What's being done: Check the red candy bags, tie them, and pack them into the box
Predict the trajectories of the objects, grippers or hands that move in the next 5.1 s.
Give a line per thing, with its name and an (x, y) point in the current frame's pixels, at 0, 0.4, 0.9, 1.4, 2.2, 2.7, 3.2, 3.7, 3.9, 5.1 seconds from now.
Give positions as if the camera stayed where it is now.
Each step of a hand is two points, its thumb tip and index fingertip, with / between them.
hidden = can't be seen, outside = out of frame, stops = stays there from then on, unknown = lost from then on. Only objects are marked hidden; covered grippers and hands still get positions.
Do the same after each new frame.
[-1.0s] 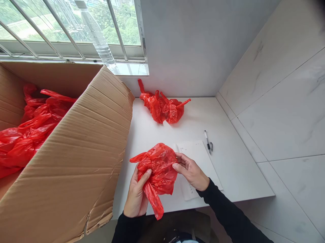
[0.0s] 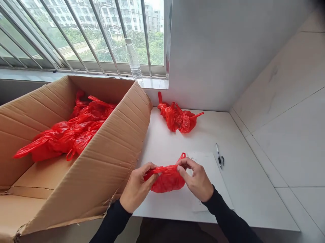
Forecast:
red plastic candy bag: (167, 179) (170, 177) (174, 166) (166, 170) (168, 175) (163, 178) (161, 176) (154, 182) (153, 182) (158, 185)
left hand: (160, 173)/(161, 175) (156, 168)/(160, 162) (153, 168)/(155, 162) (144, 163)/(143, 161) (152, 165)/(147, 158) (145, 169)/(144, 166) (147, 173)/(143, 166) (139, 171)/(135, 168) (138, 171)/(136, 168) (144, 170)/(145, 162)
right hand: (178, 168)/(177, 170) (182, 164)/(181, 164) (194, 156)/(193, 158) (179, 166)/(173, 162) (183, 169)/(181, 152) (176, 174)/(175, 170) (166, 186)/(159, 177) (156, 189)/(149, 178) (158, 182)/(153, 176) (174, 186)/(170, 184)

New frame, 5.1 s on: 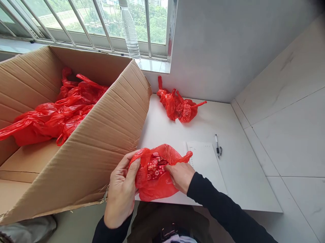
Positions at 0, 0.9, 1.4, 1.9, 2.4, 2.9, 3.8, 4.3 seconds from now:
red plastic candy bag: (156, 173) (162, 177) (165, 180) (168, 178) (175, 177) (173, 185) (165, 184) (171, 187)
left hand: (142, 158)/(143, 150) (151, 173)/(148, 166) (144, 191)/(138, 186) (128, 181)/(134, 182) (135, 160)/(143, 158) (191, 185)/(184, 163) (163, 178)/(170, 171) (154, 179)/(162, 160)
right hand: (172, 173)/(167, 171) (188, 159)/(191, 140) (204, 164)/(198, 160) (215, 171)/(209, 160) (211, 159)/(206, 148) (184, 181)/(173, 171) (173, 158)/(159, 157) (176, 159)/(171, 161)

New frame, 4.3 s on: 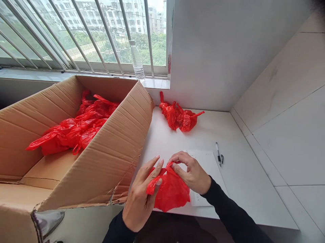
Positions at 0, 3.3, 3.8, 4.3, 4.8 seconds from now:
red plastic candy bag: (187, 121) (187, 121) (185, 122) (184, 133) (166, 157)
right hand: (175, 164)/(171, 167) (187, 153)/(184, 150) (183, 131)/(182, 126) (179, 137)/(177, 132) (178, 169)/(172, 161)

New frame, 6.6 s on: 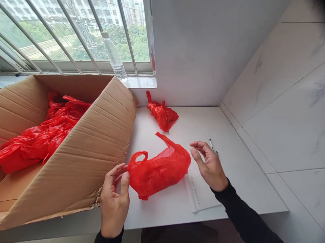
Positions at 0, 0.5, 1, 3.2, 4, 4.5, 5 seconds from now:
red plastic candy bag: (160, 170) (160, 172) (160, 175) (162, 188) (157, 185) stops

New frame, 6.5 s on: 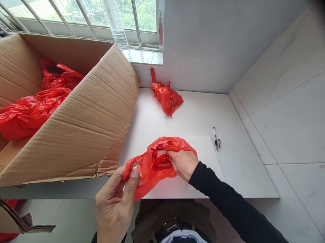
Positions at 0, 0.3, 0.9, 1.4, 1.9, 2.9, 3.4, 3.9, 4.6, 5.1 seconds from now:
red plastic candy bag: (160, 163) (162, 167) (157, 166) (162, 167) (161, 166) (160, 183) (158, 195) (162, 202) (160, 191) (150, 192)
left hand: (137, 173)/(141, 179) (142, 175)/(143, 170) (133, 177)/(134, 173) (142, 176)/(143, 168) (138, 176)/(138, 167) (119, 170)/(124, 149) (152, 175)/(145, 146) (173, 181)/(174, 156) (155, 164)/(157, 171) (154, 173)/(156, 176)
right hand: (175, 159)/(168, 155) (178, 173)/(174, 173) (162, 166)/(156, 159) (179, 171)/(175, 171) (172, 159)/(168, 156) (182, 158)/(168, 153) (177, 168)/(167, 170) (162, 198)/(142, 186) (165, 164)/(153, 150) (162, 176)/(152, 168)

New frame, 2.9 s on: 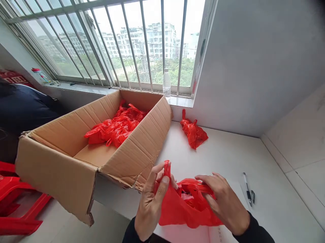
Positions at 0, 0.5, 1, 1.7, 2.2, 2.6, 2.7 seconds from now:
red plastic candy bag: (187, 204) (189, 207) (193, 212) (190, 206) (182, 204) (186, 205) (186, 205)
left hand: (165, 177)/(168, 164) (185, 189)/(181, 167) (202, 199)/(203, 181) (188, 182)/(187, 190) (186, 190)/(186, 194) (174, 184)/(188, 180) (176, 185)/(189, 173)
right hand: (207, 190)/(194, 181) (205, 191)/(197, 189) (192, 210)/(182, 192) (195, 185)/(187, 171) (191, 195)/(185, 185) (188, 180)/(178, 172) (187, 187)/(178, 183)

